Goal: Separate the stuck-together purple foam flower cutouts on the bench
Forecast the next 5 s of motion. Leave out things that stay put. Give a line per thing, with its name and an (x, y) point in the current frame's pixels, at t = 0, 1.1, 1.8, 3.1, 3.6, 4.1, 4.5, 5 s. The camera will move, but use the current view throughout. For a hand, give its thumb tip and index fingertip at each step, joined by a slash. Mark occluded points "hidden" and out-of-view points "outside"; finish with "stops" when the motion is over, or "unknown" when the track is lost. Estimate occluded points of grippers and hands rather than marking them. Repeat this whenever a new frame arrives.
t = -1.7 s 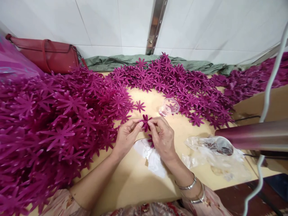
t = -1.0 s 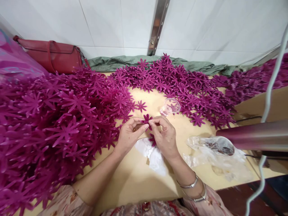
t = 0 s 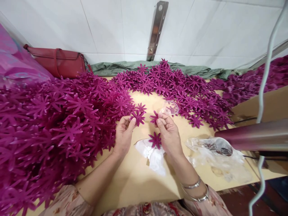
purple foam flower cutout stack: (155, 118) (146, 123) (154, 119) (147, 121) (157, 119) (157, 119) (156, 121) (151, 126)
purple foam flower cutout: (138, 118) (143, 121) (139, 119) hidden hidden hidden hidden hidden
purple foam flower cutout: hidden hidden hidden hidden (142, 119) (136, 117) (139, 118) (144, 120)
left hand: (135, 118)/(132, 121) (146, 125)/(143, 125) (137, 120)/(134, 119) (144, 125)/(146, 124) (139, 120)/(138, 122) (134, 121)/(129, 110) (143, 123)/(144, 119) (146, 125)/(147, 125)
right hand: (157, 119)/(157, 116) (152, 125)/(149, 126) (156, 120)/(157, 122) (149, 126)/(150, 126) (160, 120)/(161, 117) (160, 118)/(158, 120) (153, 122)/(154, 124) (147, 126)/(154, 132)

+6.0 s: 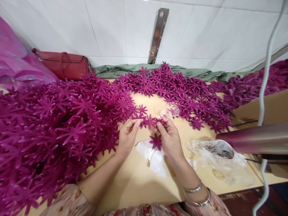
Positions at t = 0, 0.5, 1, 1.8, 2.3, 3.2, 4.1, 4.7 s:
purple foam flower cutout stack: (150, 122) (144, 123) (149, 124) (149, 123) (151, 125) (161, 122) (153, 129) (157, 126)
left hand: (139, 121)/(143, 120) (137, 124)/(141, 118) (149, 130)/(144, 115) (144, 125)/(145, 125) (146, 127)/(145, 122) (136, 120)/(136, 118) (146, 128)/(147, 123) (135, 120)/(136, 121)
right hand: (158, 122)/(159, 121) (155, 124)/(154, 117) (155, 125)/(153, 125) (151, 126)/(150, 124) (150, 126)/(154, 131) (161, 120)/(159, 122) (149, 128)/(155, 135) (153, 124)/(155, 129)

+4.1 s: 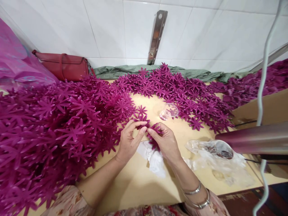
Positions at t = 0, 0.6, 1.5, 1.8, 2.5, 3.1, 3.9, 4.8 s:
purple foam flower cutout stack: (152, 130) (156, 126) (142, 123) (141, 122) (146, 125) (146, 123) (150, 123) (154, 122)
left hand: (145, 128)/(146, 124) (134, 121)/(135, 121) (131, 122)/(134, 114) (130, 122)/(127, 110) (133, 121)/(133, 116) (143, 126)/(135, 111) (148, 129)/(147, 122) (138, 123)/(140, 118)
right hand: (148, 129)/(154, 135) (152, 125)/(154, 130) (156, 125)/(154, 121) (146, 127)/(142, 127) (156, 123)/(153, 121) (152, 127)/(151, 119) (155, 125)/(153, 126) (156, 122)/(156, 124)

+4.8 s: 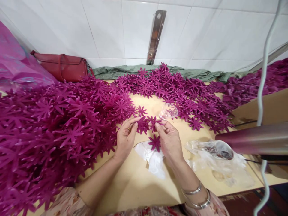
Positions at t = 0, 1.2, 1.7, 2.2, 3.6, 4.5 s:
purple foam flower cutout stack: (153, 123) (147, 125) (152, 125) (147, 125) (148, 125) (146, 123)
left hand: (138, 123)/(139, 118) (140, 126)/(142, 127) (137, 125)/(135, 113) (141, 127)/(142, 128) (144, 128)/(144, 129) (143, 129)/(141, 119)
right hand: (155, 123)/(155, 124) (148, 128)/(153, 133) (153, 123)/(154, 129) (150, 126)/(154, 133) (150, 126)/(153, 136) (148, 128)/(150, 121)

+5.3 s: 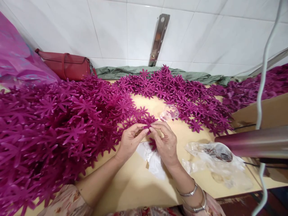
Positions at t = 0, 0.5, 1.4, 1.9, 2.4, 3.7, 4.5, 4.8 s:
left hand: (147, 130)/(147, 129) (147, 129)/(146, 129) (146, 128)/(147, 126) (148, 131)/(150, 129) (147, 130)/(146, 128) (148, 129)/(146, 126) (146, 127)/(142, 123) (148, 129)/(144, 125)
right hand: (152, 128)/(150, 128) (152, 129)/(150, 131) (151, 129)/(148, 123) (151, 128)/(150, 126) (159, 125)/(156, 126) (152, 128)/(151, 126) (150, 129)/(151, 126) (151, 128)/(150, 128)

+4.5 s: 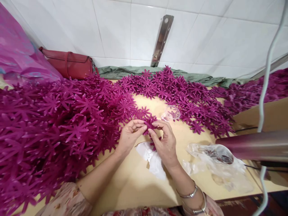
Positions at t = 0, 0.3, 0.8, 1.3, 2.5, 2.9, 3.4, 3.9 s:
purple foam flower cutout stack: (150, 124) (151, 124) (150, 125) (150, 124) (150, 128) (150, 128) (142, 126) (144, 124)
left hand: (148, 127)/(144, 123) (150, 129)/(146, 125) (148, 127)/(146, 130) (147, 125)/(147, 128) (150, 128)/(148, 129) (149, 129)/(146, 132) (144, 125)/(140, 128) (145, 124)/(142, 127)
right hand: (151, 129)/(153, 126) (152, 128)/(151, 128) (152, 129)/(151, 130) (152, 129)/(153, 131) (153, 128)/(151, 129) (152, 130)/(152, 134) (143, 127)/(146, 128) (147, 125)/(146, 126)

